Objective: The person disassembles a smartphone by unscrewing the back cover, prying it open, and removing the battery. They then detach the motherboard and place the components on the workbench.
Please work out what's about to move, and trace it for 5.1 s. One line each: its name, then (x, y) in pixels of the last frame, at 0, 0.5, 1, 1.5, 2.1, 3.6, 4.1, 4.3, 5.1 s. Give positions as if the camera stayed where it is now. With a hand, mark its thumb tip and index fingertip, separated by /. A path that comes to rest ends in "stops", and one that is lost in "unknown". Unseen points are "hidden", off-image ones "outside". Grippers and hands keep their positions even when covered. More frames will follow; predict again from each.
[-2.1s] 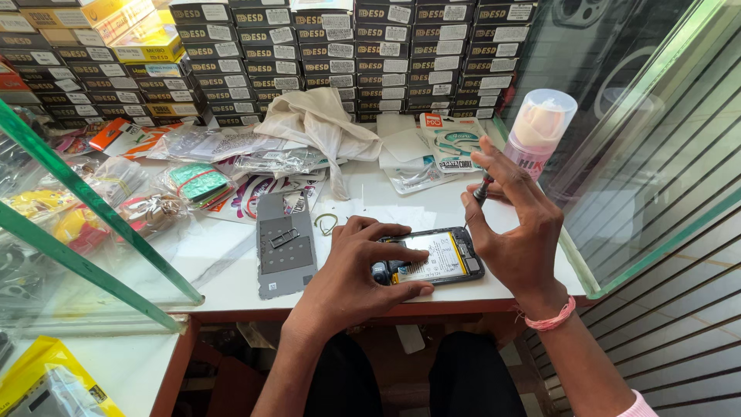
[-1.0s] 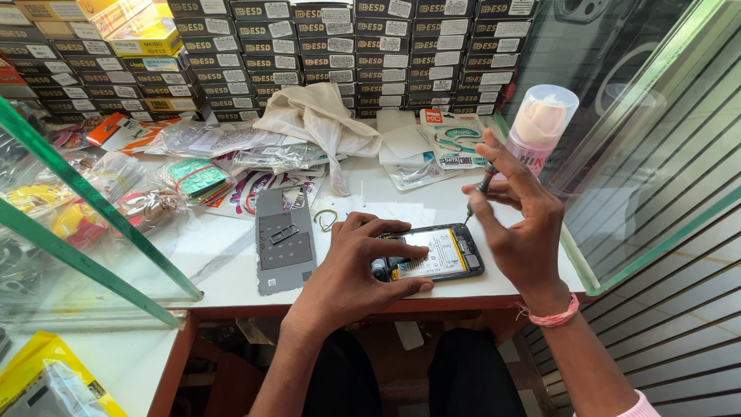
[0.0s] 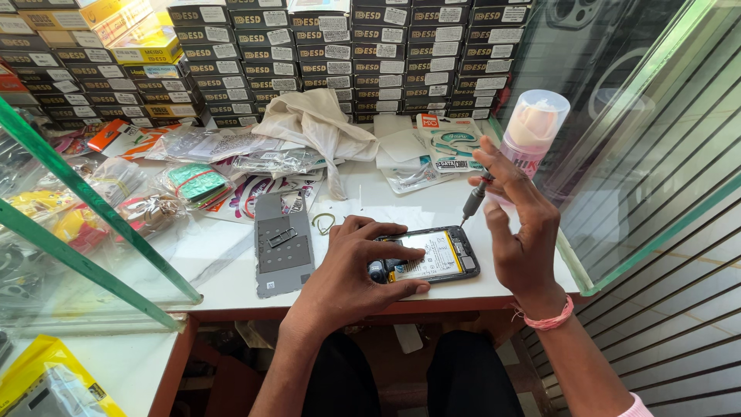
right hand: (487, 195)/(476, 150) (486, 204)/(479, 148) (462, 202)/(477, 151) (471, 201)/(480, 153) (475, 202)/(483, 151) (456, 204)/(475, 152) (475, 204)/(477, 147) (464, 202)/(479, 149) (482, 205)/(479, 151)

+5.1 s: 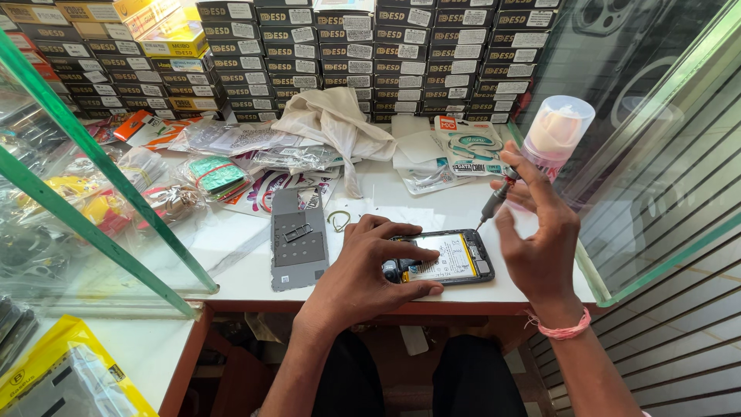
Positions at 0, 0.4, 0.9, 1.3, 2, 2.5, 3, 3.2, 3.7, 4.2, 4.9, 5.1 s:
right hand: (505, 208)/(505, 154) (486, 208)/(506, 158) (485, 205)/(502, 155) (491, 208)/(504, 155) (504, 211)/(500, 155) (515, 206)/(504, 158) (486, 208)/(498, 158) (507, 215)/(501, 154) (486, 206)/(503, 154) (487, 210)/(505, 154) (492, 197)/(518, 152) (493, 199)/(519, 150)

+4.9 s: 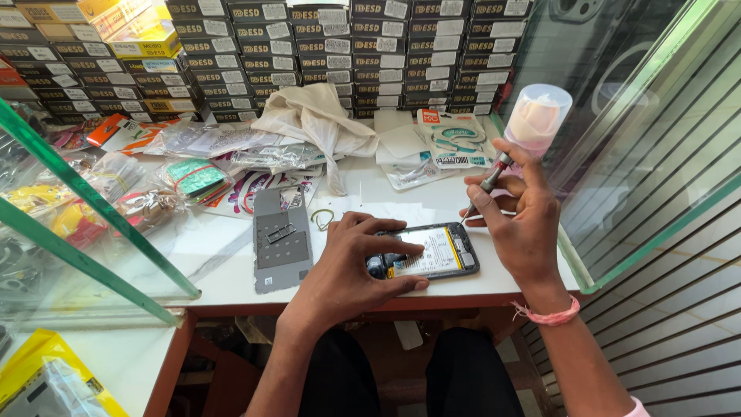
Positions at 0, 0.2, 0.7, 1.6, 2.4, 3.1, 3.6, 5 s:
black smartphone with exposed battery: (421, 253) (422, 252) (422, 252) (422, 253) (421, 254) (411, 254) (411, 254) (404, 253)
gray precision screwdriver: (484, 188) (484, 188) (475, 192) (479, 191) (480, 191) (482, 189) (483, 189) (471, 210)
left hand: (423, 289)/(418, 254) (424, 290)/(417, 254) (424, 289)/(419, 253) (424, 290)/(417, 256) (425, 292)/(418, 255) (447, 254)/(431, 214) (346, 210)/(332, 214) (367, 299)/(357, 224)
right hand: (472, 190)/(495, 143) (472, 191)/(496, 142) (454, 198)/(474, 152) (460, 195)/(482, 150) (460, 194)/(484, 149) (466, 196)/(499, 144) (464, 192)/(500, 145) (461, 211)/(473, 199)

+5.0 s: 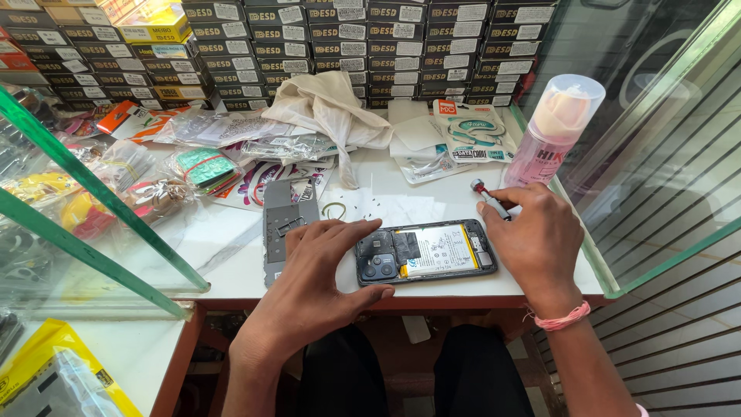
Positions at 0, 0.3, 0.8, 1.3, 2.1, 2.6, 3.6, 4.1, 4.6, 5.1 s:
black smartphone with exposed battery: (425, 251) (419, 251) (418, 238) (452, 234) (448, 221) (443, 223) (439, 220) (438, 218) (430, 216) (428, 223)
left hand: (383, 298)/(373, 218) (384, 292)/(366, 236) (395, 259)/(362, 201) (396, 204)/(400, 185) (376, 206)/(399, 196) (378, 215)/(411, 233) (373, 209)/(410, 218) (375, 208)/(410, 218) (377, 220)/(410, 228) (368, 215)/(408, 233)
right hand: (482, 206)/(495, 194) (478, 197)/(500, 179) (426, 269)/(417, 213) (477, 221)/(452, 230) (426, 261)/(445, 189) (427, 268)/(444, 198) (418, 264)/(434, 186) (415, 262)/(431, 185) (409, 260)/(424, 179) (404, 266)/(419, 190)

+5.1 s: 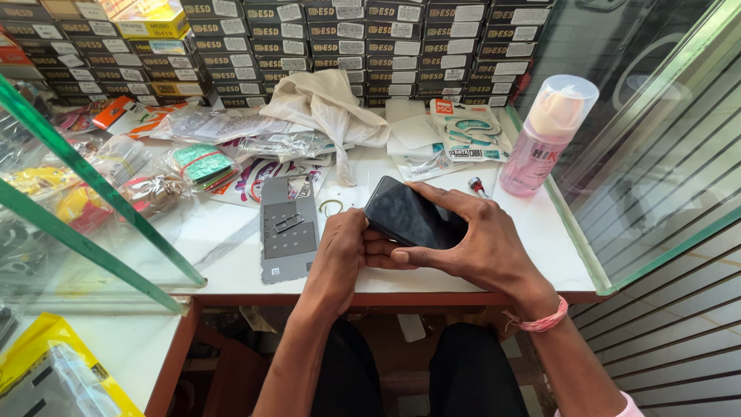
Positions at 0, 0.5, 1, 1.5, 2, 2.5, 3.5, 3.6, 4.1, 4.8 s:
left hand: (361, 211)/(400, 229) (356, 218)/(400, 235) (363, 208)/(401, 229) (369, 211)/(394, 234) (375, 213)/(388, 236) (379, 218)/(387, 245) (364, 211)/(394, 230) (354, 204)/(387, 216) (350, 214)/(387, 204) (351, 220)/(386, 206)

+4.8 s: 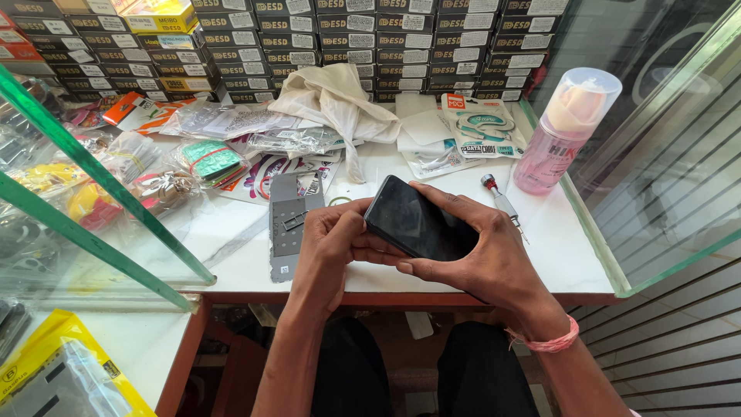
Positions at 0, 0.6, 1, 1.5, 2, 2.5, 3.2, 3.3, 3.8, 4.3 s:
black smartphone with exposed battery: (426, 227) (436, 217) (435, 220) (437, 225) (433, 231) (430, 235) (429, 239) (429, 240) (430, 246) (434, 247)
left hand: (361, 218)/(397, 204) (382, 234)/(400, 204) (394, 239)/(399, 212) (395, 240)/(396, 211) (382, 240)/(384, 195) (380, 229)/(383, 199) (376, 229)/(381, 206) (375, 229)/(380, 208) (370, 228)/(378, 219) (382, 225)/(389, 223)
right hand: (405, 272)/(411, 185) (424, 255)/(421, 178) (406, 241)/(409, 184) (407, 246)/(408, 190) (403, 253)/(403, 196) (406, 255)/(398, 201) (403, 268)/(386, 199) (407, 269)/(386, 201) (403, 276)/(380, 205) (409, 272)/(385, 195)

